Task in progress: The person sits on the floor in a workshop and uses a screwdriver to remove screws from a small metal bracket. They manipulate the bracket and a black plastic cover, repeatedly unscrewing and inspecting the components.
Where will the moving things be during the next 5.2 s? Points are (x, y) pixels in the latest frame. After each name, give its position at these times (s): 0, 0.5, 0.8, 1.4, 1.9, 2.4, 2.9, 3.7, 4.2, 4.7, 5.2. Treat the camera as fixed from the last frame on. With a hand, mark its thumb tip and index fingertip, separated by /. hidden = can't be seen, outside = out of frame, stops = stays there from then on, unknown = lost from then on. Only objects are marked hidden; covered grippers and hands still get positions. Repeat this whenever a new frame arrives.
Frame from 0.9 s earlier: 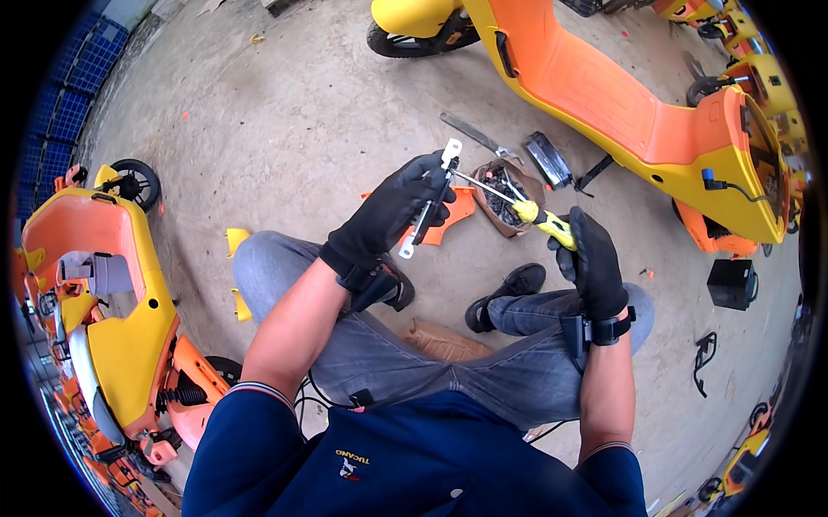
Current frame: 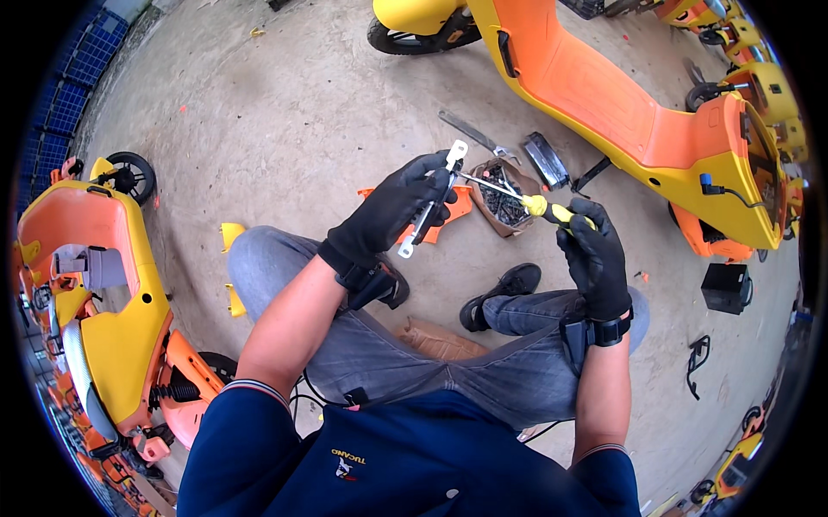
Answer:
yellow-handled screwdriver: (533, 204) (533, 208) (527, 208) (530, 209) (529, 204) (530, 202) (527, 204) (558, 199) (521, 187) (515, 196) (505, 183)
metal bracket with black plastic cover: (435, 199) (437, 199) (433, 195) (434, 196) (432, 195) (432, 193) (433, 194) (459, 218) (460, 220) (460, 224) (453, 208)
left hand: (444, 176)/(452, 164) (445, 176)/(453, 162) (441, 174)/(449, 159) (440, 171)/(450, 159) (440, 176)/(448, 157) (438, 175)/(448, 155) (438, 176)/(447, 154) (469, 194)/(475, 178) (473, 201)/(479, 180) (477, 203)/(485, 186) (460, 197)/(471, 171)
right hand: (583, 216)/(569, 206) (582, 217)/(566, 212) (571, 215)/(555, 214) (570, 216)/(557, 211) (575, 214)/(563, 205) (579, 209)/(563, 203) (569, 217)/(558, 207) (528, 226)/(525, 214) (489, 205)/(494, 197) (492, 209)/(500, 200) (490, 199)/(496, 189)

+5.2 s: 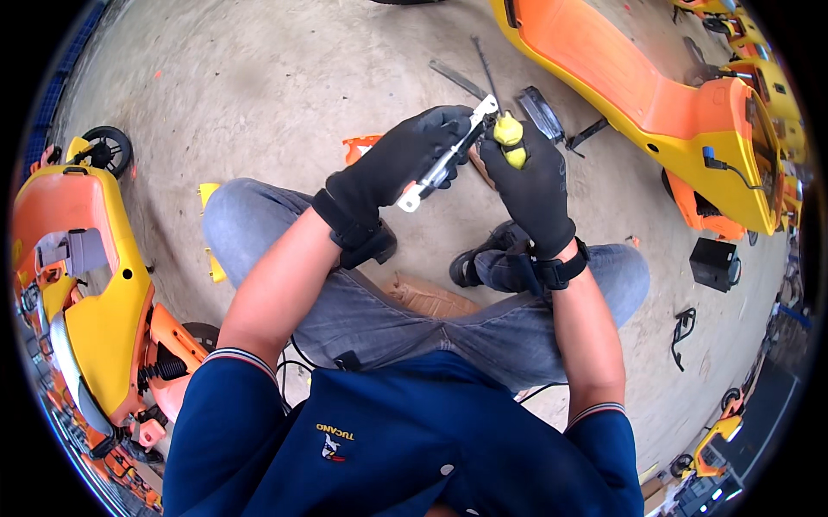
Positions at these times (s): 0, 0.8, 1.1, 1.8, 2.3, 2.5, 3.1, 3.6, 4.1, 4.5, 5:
yellow-handled screwdriver: (507, 129) (496, 116) (520, 112) (557, 164) (549, 168) (549, 169) (544, 177) (537, 183) (546, 168) (537, 176) (530, 176)
metal bracket with black plastic cover: (449, 154) (411, 101) (423, 100) (449, 121) (449, 122) (450, 122) (450, 119) (448, 121) stops
left hand: (458, 142)/(469, 116) (396, 81)/(411, 71) (410, 82)/(423, 68) (437, 101)/(457, 82) (443, 105)/(463, 88) (445, 103)/(464, 87) (448, 105)/(459, 71) (451, 112)/(459, 72) (447, 112)/(455, 82) (449, 116)/(456, 86) (443, 113)/(451, 87)
right hand: (490, 145)/(496, 136) (475, 140)/(477, 144) (517, 147)/(515, 130) (593, 189)/(587, 170) (588, 188)/(579, 171) (586, 187)/(577, 172) (588, 186)/(564, 190) (568, 203)/(552, 194) (586, 180)/(570, 170) (582, 178)/(561, 191) (573, 178)/(548, 195)

